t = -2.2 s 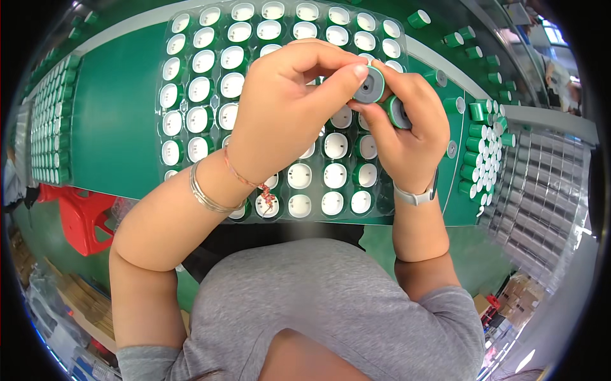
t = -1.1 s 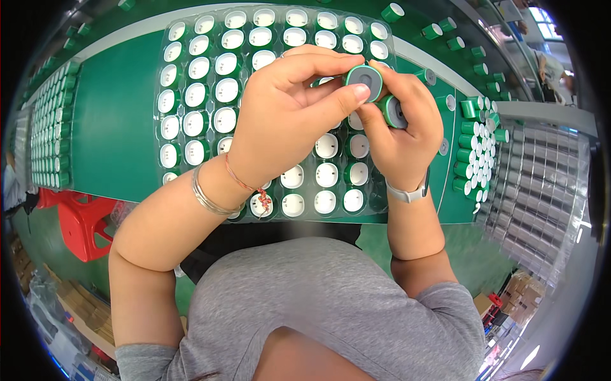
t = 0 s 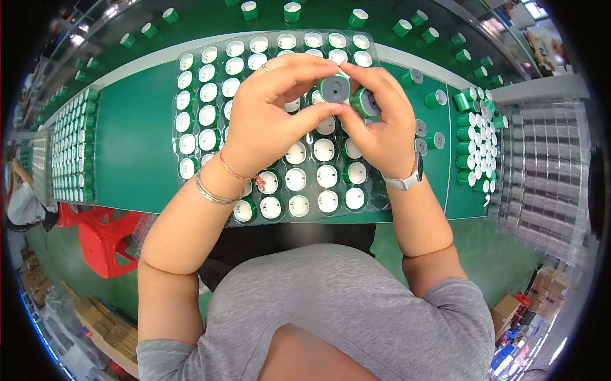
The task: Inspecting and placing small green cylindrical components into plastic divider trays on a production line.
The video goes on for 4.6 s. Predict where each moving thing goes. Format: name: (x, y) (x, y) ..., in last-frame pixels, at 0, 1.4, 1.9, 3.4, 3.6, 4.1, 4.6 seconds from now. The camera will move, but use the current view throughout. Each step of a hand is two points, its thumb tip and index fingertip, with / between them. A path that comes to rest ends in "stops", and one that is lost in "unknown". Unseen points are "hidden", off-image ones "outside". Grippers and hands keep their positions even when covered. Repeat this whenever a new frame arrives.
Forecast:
green cylinder with white and grey ends: (334, 89) (365, 125) hidden (373, 147) (373, 147) (373, 147) hidden
green cylinder with white and grey ends: (367, 103) hidden (380, 122) (380, 122) (380, 122) (380, 122) hidden
green cylinder with white and grey ends: hidden hidden hidden (303, 6) (293, 9) (293, 40) (293, 69)
green cylinder with white and grey ends: hidden hidden hidden (430, 39) (426, 37) (397, 66) (343, 85)
left hand: (337, 111)/(337, 70) (351, 136)/(358, 105) (334, 113)/(339, 87) (299, 20)/outside (305, 16)/outside (288, 15)/(306, 26) (272, 49)/(306, 42)
right hand: (341, 106)/(343, 68) (363, 149)/(378, 103) (377, 160)/(368, 131) (439, 50)/(451, 35) (423, 44)/(427, 26) (393, 84)/(401, 57) (341, 102)/(338, 69)

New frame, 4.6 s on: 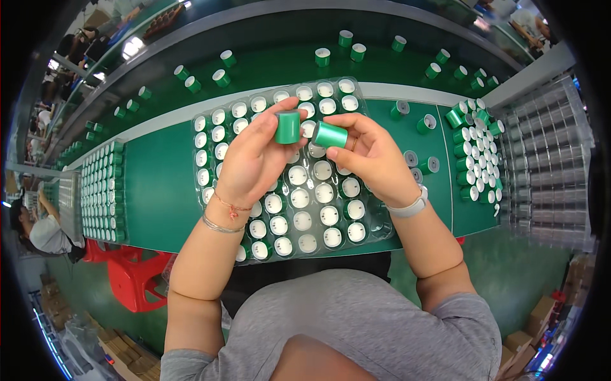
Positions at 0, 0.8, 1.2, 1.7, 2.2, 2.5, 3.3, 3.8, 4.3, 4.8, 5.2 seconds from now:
green cylinder with white and grey ends: (287, 127) (307, 139) (305, 141) (306, 138) (314, 147) (312, 145) (308, 138) (310, 139) (309, 147) (301, 134) (298, 141)
green cylinder with white and grey ends: (330, 135) (339, 140) (345, 146) (334, 162) (340, 165) (344, 167) (342, 140) (339, 141) (338, 148) (332, 138) (337, 138)
left hand: (267, 113)/(295, 100) (299, 158)/(301, 122) (298, 160)/(300, 124) (297, 152)/(302, 116) (303, 158)/(313, 122) (302, 156)/(312, 120) (300, 151)/(300, 116) (304, 118)/(302, 139) (304, 126)/(303, 146) (295, 136)/(294, 122) (303, 157)/(295, 126)
right hand: (330, 151)/(324, 121) (333, 160)/(334, 124) (338, 159)/(339, 117) (335, 177)/(317, 153) (342, 176)/(319, 137) (343, 178)/(323, 138) (337, 158)/(342, 125) (341, 119)/(337, 143) (339, 123)/(335, 152) (338, 136)/(337, 133) (335, 152)/(327, 121)

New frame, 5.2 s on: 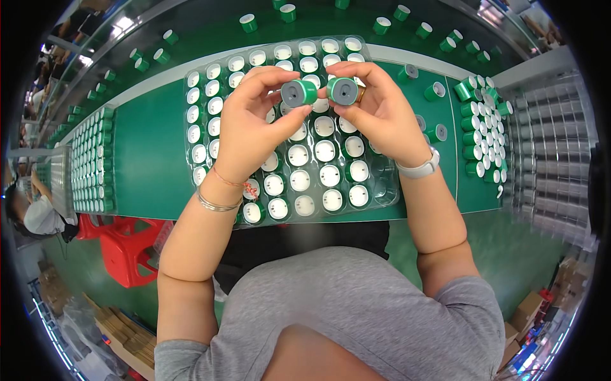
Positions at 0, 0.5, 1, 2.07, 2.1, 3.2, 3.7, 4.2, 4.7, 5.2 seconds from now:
green cylinder with white and grey ends: (299, 92) (308, 97) (307, 97) (326, 113) (329, 115) (382, 188) stops
green cylinder with white and grey ends: (343, 91) (334, 98) (333, 96) hidden hidden (381, 162) stops
left hand: (304, 109)/(296, 76) (313, 118)/(317, 79) (314, 116)/(314, 82) (324, 128)/(324, 95) (324, 130)/(326, 96) (305, 163)/(310, 132) (233, 169)/(229, 139) (210, 171)/(202, 147) unknown
right hand: (339, 106)/(332, 73) (333, 117)/(322, 86) (334, 117)/(322, 85) (379, 193)/(376, 153) (377, 197)/(377, 153) (385, 199)/(383, 169) (353, 207)/(381, 158) (381, 140)/(383, 137) (384, 132)/(389, 132) (370, 98)/(372, 97)

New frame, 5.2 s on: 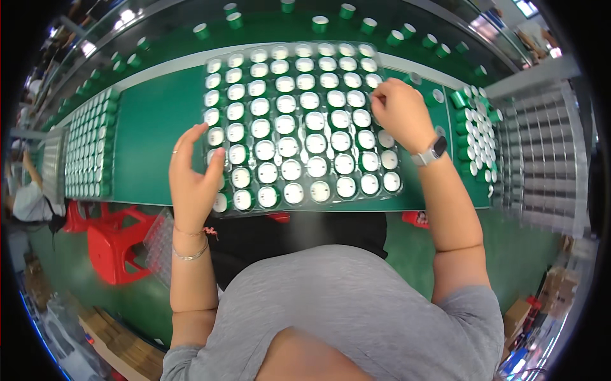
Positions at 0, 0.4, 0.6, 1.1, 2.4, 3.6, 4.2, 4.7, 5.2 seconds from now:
clear plastic divider tray of green cylinders: (300, 119) (289, 117) (291, 116) (291, 116) (291, 116) (275, 117) (246, 123) (251, 120) (243, 123)
left hand: (218, 152)/(206, 127) (211, 149)/(201, 106) (262, 134)/(256, 88) (335, 156)/(321, 100) (351, 86)/(344, 46) (219, 157)/(200, 122) (170, 147)/(160, 122) (181, 130)/(169, 121) (161, 138)/(169, 125)

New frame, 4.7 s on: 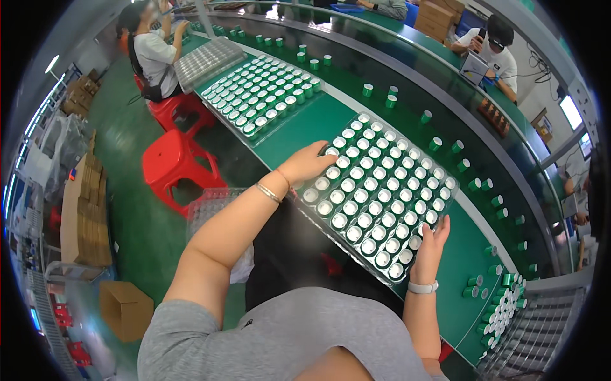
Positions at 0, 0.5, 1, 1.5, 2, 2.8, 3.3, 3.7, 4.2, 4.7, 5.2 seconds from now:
clear plastic divider tray of green cylinders: (374, 192) (368, 189) (355, 168) (325, 154) (313, 150) (246, 85) stops
empty clear plastic divider tray: (218, 229) (218, 229) (218, 229) (218, 229) (218, 229) (257, 246) (172, 206) (358, 170) (398, 227) (394, 234) (397, 236)
green cylinder with white and grey ends: hidden hidden hidden hidden hidden hidden hidden (457, 162) (457, 162) (457, 162) (472, 159)
green cylinder with white and grey ends: hidden hidden hidden hidden hidden hidden hidden (478, 189) (478, 189) (463, 171) hidden
left hand: (336, 158)/(328, 143) (318, 149)/(326, 145) (311, 137)/(318, 129) (289, 126)/(293, 117) (281, 114)/(277, 120) (292, 275)/(285, 268) (210, 248)/(200, 239) (287, 247)/(301, 245) (327, 250)/(353, 243) (379, 140)/(381, 131) (394, 162)/(399, 143)
right hand: (426, 226)/(444, 215) (430, 227)/(447, 211) (416, 219)/(428, 203) (384, 222)/(408, 198) (374, 231)/(399, 209) (408, 282)/(404, 267) (379, 263)/(380, 252) (412, 299)/(439, 269) (398, 287)/(415, 273) (455, 174)/(470, 156) (463, 158)/(473, 153)

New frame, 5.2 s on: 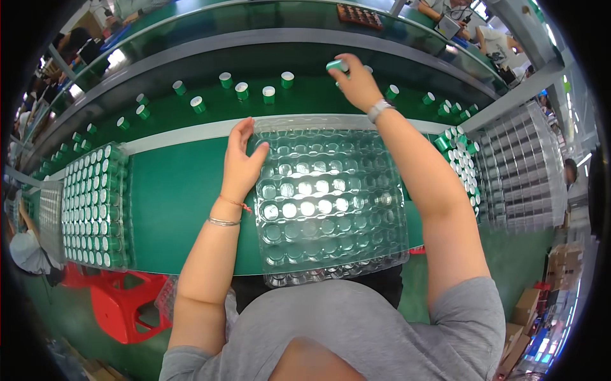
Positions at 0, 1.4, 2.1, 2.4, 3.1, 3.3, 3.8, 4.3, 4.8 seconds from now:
green cylinder with white and grey ends: (337, 67) (314, 150) (333, 157) stops
left hand: (263, 144)/(252, 121) (327, 158)/(329, 136) (339, 168)/(337, 140) (341, 174)/(341, 148) (338, 172)/(340, 147) (339, 171)/(339, 145) (334, 169)/(332, 139) stops
right hand: (328, 74)/(334, 60) (365, 155)/(348, 140) (361, 169)/(358, 142) (356, 172)/(356, 150) unknown

